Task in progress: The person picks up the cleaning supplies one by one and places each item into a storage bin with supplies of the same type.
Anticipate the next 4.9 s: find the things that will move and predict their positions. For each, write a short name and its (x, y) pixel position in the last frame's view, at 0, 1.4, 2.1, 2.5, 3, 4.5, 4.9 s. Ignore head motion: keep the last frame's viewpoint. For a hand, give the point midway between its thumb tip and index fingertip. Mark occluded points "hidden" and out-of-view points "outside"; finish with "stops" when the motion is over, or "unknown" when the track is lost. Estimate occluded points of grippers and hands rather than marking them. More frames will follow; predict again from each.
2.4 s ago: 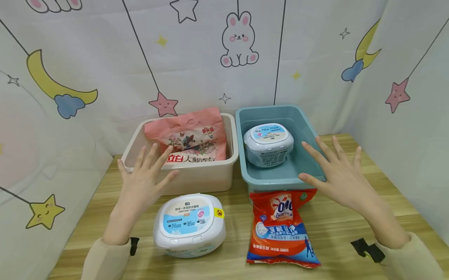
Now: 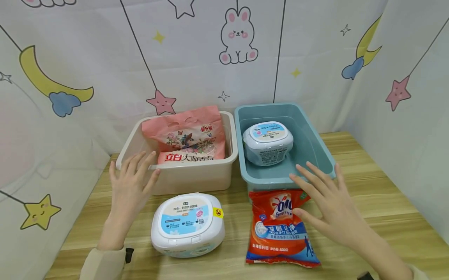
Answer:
right hand: (286, 192) (279, 218) (278, 226) (276, 228) (278, 232) (275, 239) (274, 242)

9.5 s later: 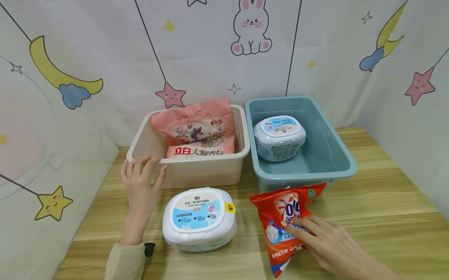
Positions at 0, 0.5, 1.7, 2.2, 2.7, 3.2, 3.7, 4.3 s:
red OMO detergent bag: (287, 226) (287, 226) (286, 226) (285, 226) (283, 223) (283, 218) (281, 213) (277, 200)
right hand: (285, 236) (286, 239) (288, 244) (286, 244) (285, 243) (288, 237) (287, 231) (282, 217)

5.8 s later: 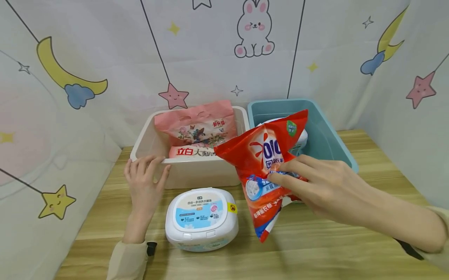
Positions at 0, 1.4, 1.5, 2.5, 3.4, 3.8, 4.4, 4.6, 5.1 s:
red OMO detergent bag: (267, 170) (240, 142) (237, 140) (226, 128) (221, 121) (219, 120) (218, 123) (218, 125) (220, 127)
right hand: (270, 187) (247, 158) (246, 155) (228, 141) (219, 131) (215, 129) (213, 130) stops

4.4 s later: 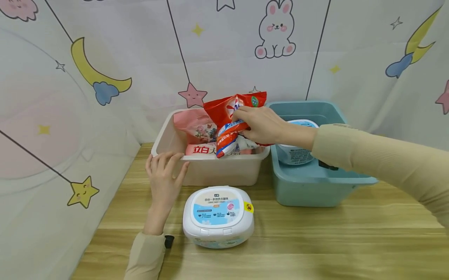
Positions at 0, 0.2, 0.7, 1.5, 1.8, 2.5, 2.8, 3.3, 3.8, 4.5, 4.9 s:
red OMO detergent bag: (237, 123) (237, 124) (239, 127) (238, 130) (237, 131) (237, 134) (237, 134) (237, 136) stops
right hand: (232, 129) (231, 129) (231, 130) (228, 132) (227, 135) (228, 138) (229, 140) (228, 143) (229, 145) (227, 149) (227, 151)

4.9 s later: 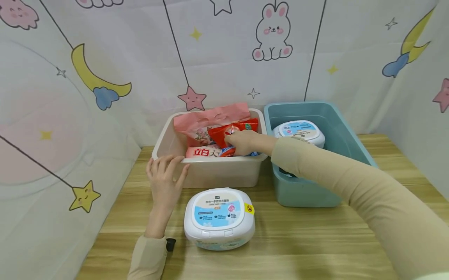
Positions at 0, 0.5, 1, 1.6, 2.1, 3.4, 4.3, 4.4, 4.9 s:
right hand: (226, 152) (227, 152) (230, 148) (233, 151) (234, 151) (260, 151) (281, 155) (284, 156) (300, 157)

